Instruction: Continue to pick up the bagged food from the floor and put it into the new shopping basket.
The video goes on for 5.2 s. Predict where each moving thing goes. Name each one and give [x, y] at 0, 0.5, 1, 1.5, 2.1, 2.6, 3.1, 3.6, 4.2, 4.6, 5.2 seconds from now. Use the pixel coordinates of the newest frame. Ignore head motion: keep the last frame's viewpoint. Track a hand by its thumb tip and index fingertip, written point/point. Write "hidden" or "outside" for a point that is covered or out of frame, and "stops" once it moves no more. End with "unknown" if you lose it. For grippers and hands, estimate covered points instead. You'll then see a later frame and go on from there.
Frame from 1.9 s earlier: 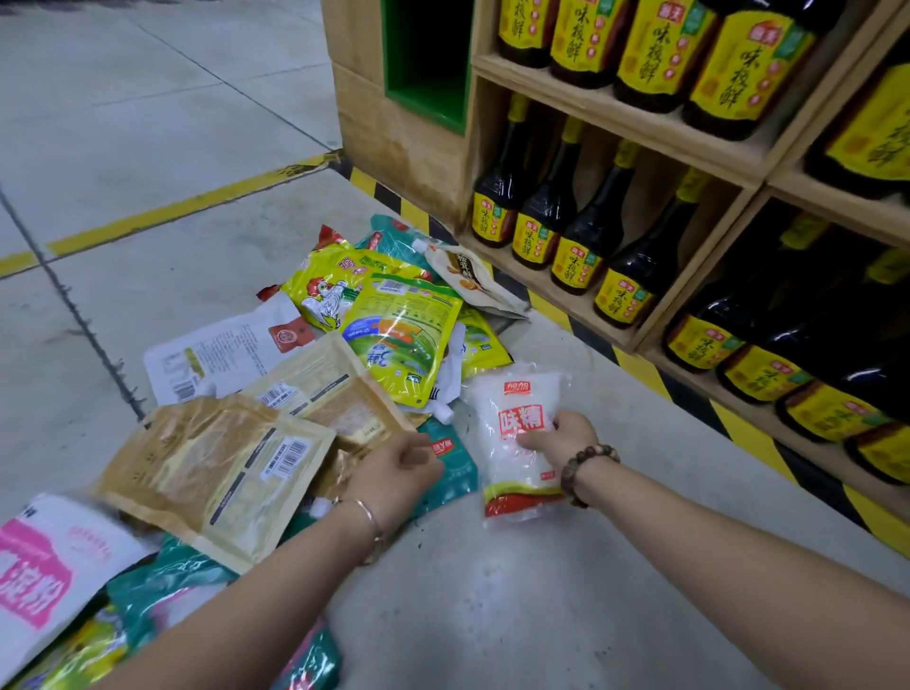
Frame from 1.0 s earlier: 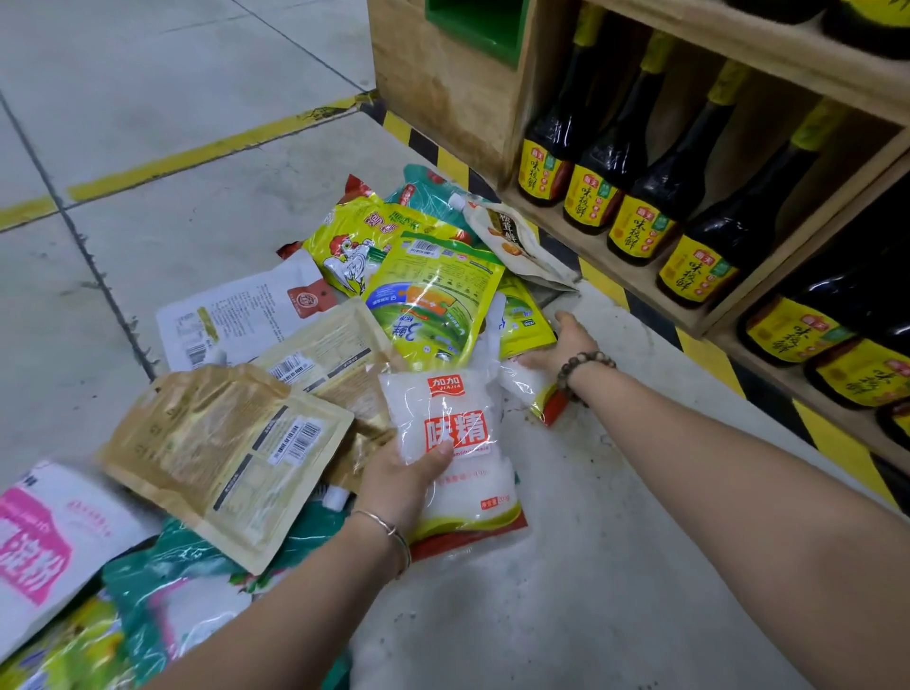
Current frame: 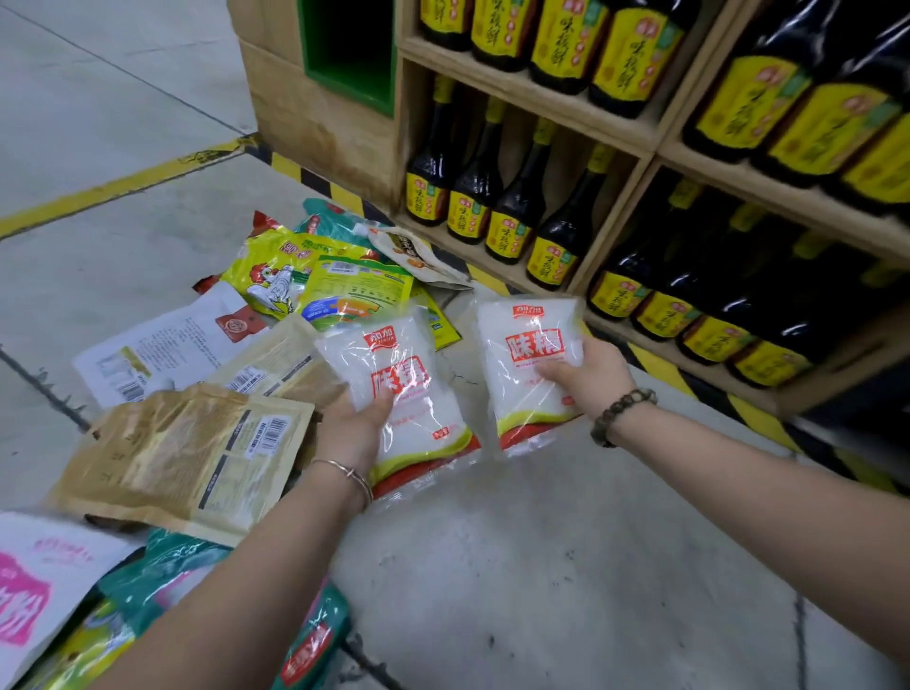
clear MSG bag with red print: [398, 398] [585, 426] hidden hidden outside outside outside outside hidden hidden hidden
clear MSG bag with red print: [533, 370] [713, 384] outside hidden outside outside outside stops
left hand: [397, 380]/[395, 371] [525, 326]/[537, 318] [892, 312]/outside unknown
right hand: [540, 356]/[547, 351] [760, 357]/[765, 357] outside unknown

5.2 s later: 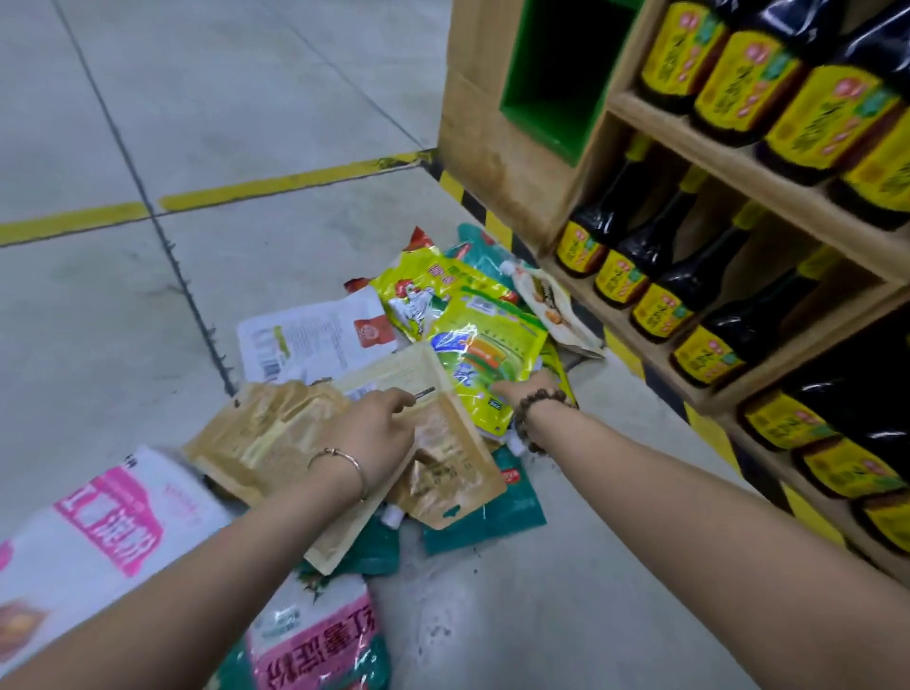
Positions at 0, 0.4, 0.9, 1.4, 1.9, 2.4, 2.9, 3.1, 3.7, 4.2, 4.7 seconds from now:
yellow-green spouted seasoning pouch: [483, 353] [493, 348] [464, 393] [411, 426] [410, 425] [457, 436] [738, 520] outside hidden hidden hidden
white mushroom seasoning pouch: hidden [497, 431] [505, 408] [511, 392] [515, 386] [602, 390] outside outside hidden hidden hidden
left hand: [401, 420]/[414, 395] [393, 432]/[407, 411] [423, 368]/[428, 366] [394, 414]/[382, 402] [397, 415]/[392, 407] [447, 426]/[443, 419] [698, 455]/[685, 448] [902, 514]/[874, 501] unknown
right hand: [492, 374]/[537, 371] [495, 338]/[518, 350] [481, 377]/[501, 358] [506, 381]/[544, 402] [500, 396]/[501, 398] [619, 395]/[630, 376] outside outside unknown

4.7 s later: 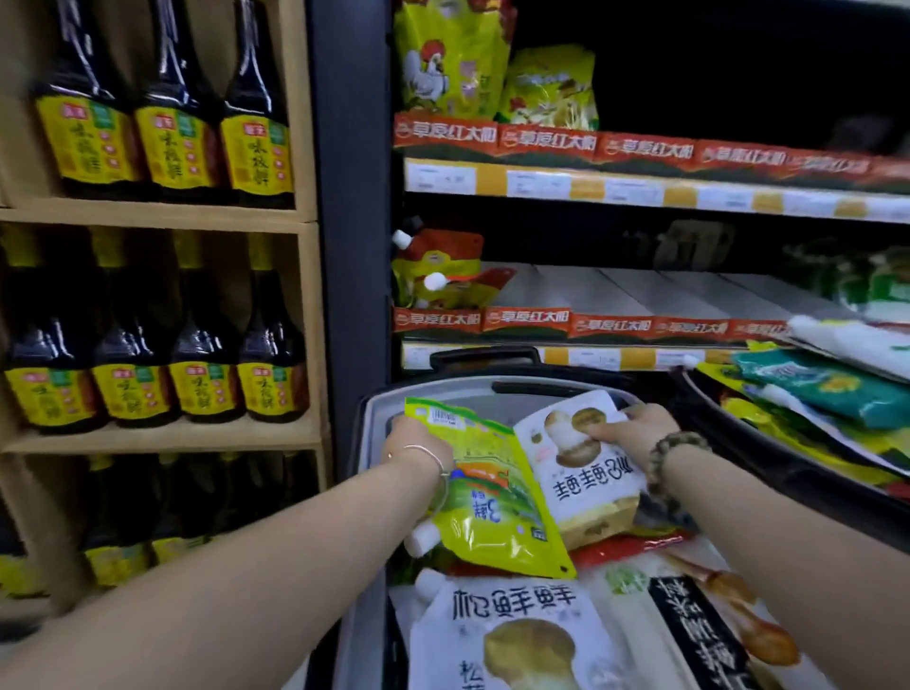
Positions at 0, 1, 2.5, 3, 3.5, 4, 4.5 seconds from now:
left hand: [441, 443]/[417, 427] [550, 497]/[509, 453] outside outside unknown
right hand: [583, 424]/[600, 432] [541, 475]/[543, 438] outside outside outside unknown

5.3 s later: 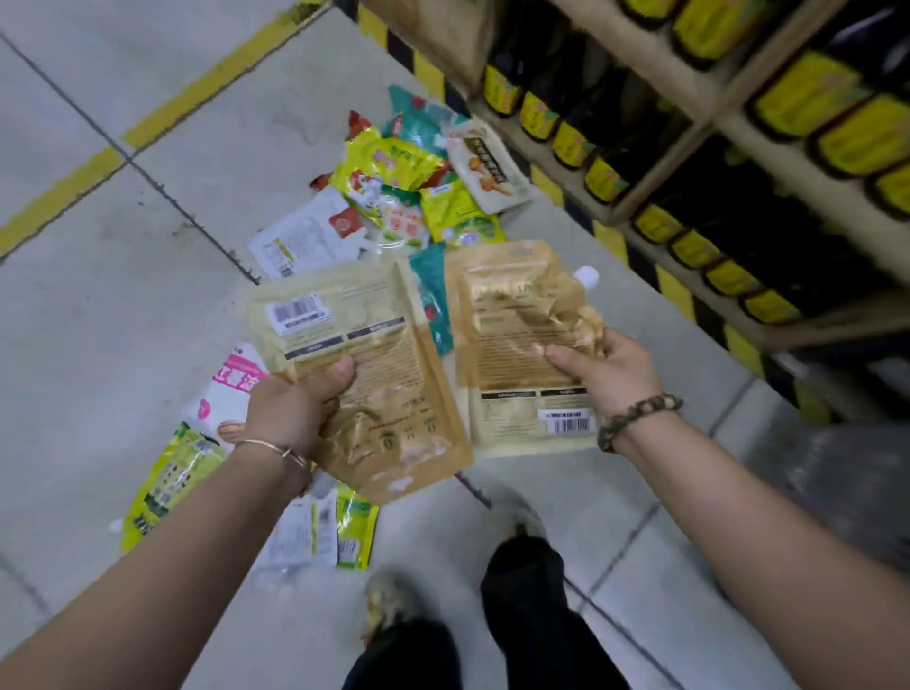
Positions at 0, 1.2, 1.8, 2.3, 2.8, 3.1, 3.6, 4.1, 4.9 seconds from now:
gold spouted pouch: [363, 377] outside outside stops
gold spouted pouch: [526, 346] outside outside stops
left hand: [369, 366]/[361, 374] outside outside outside outside/[876, 594] [547, 674]/[497, 588] [332, 579]/[297, 548] [296, 528]/[263, 543] [277, 499]/[264, 557]
right hand: [553, 358]/[568, 344] outside outside outside outside [694, 623]/[686, 529] [433, 494]/[434, 442] [383, 416]/[402, 390] [366, 413]/[383, 409]

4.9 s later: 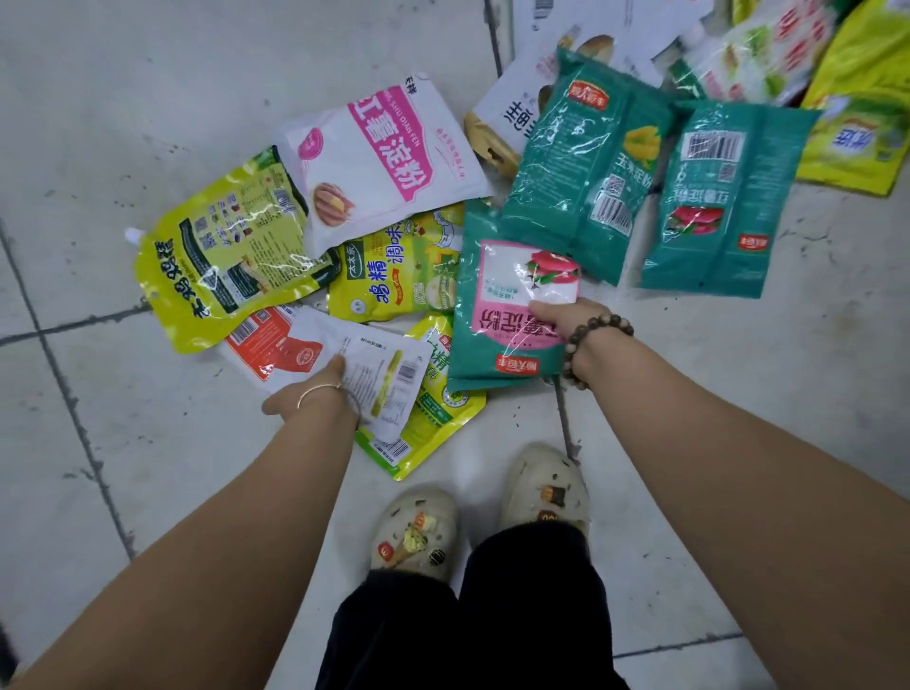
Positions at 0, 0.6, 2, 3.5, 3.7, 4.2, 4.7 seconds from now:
white pouch with red label: [348, 370] [400, 449] outside outside stops
teal starch bag with pink label: [515, 306] [661, 518] outside outside stops
left hand: [347, 336]/[295, 386] [417, 420]/[345, 359] outside outside outside outside outside/[909, 136]
right hand: [523, 303]/[539, 309] [684, 522]/[692, 516] outside outside outside outside outside

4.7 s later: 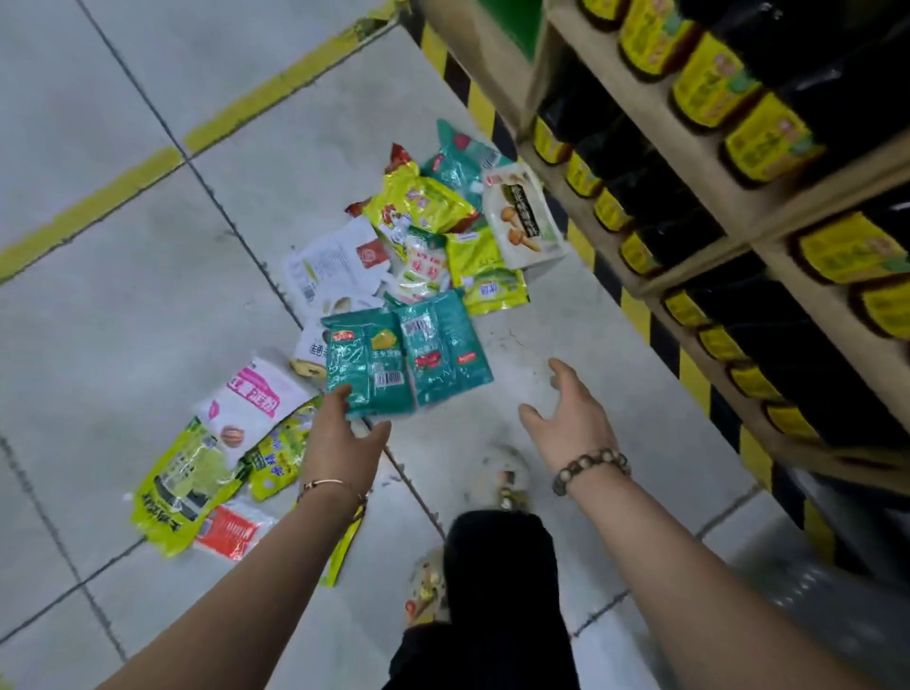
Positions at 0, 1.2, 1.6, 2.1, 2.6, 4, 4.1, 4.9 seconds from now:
teal corn starch bag: [368, 361] [369, 361] [374, 360] [456, 343] [685, 487] outside outside outside
teal sweet potato starch bag: [442, 347] [436, 345] [465, 352] [579, 377] [850, 583] outside outside outside
left hand: [386, 418]/[348, 383] [374, 358]/[344, 362] [370, 342]/[359, 347] [456, 309]/[453, 316] [727, 437]/[713, 484] outside outside outside
right hand: [520, 398]/[548, 353] [439, 335]/[453, 337] [474, 338]/[482, 331] [616, 362]/[614, 359] outside outside outside outside

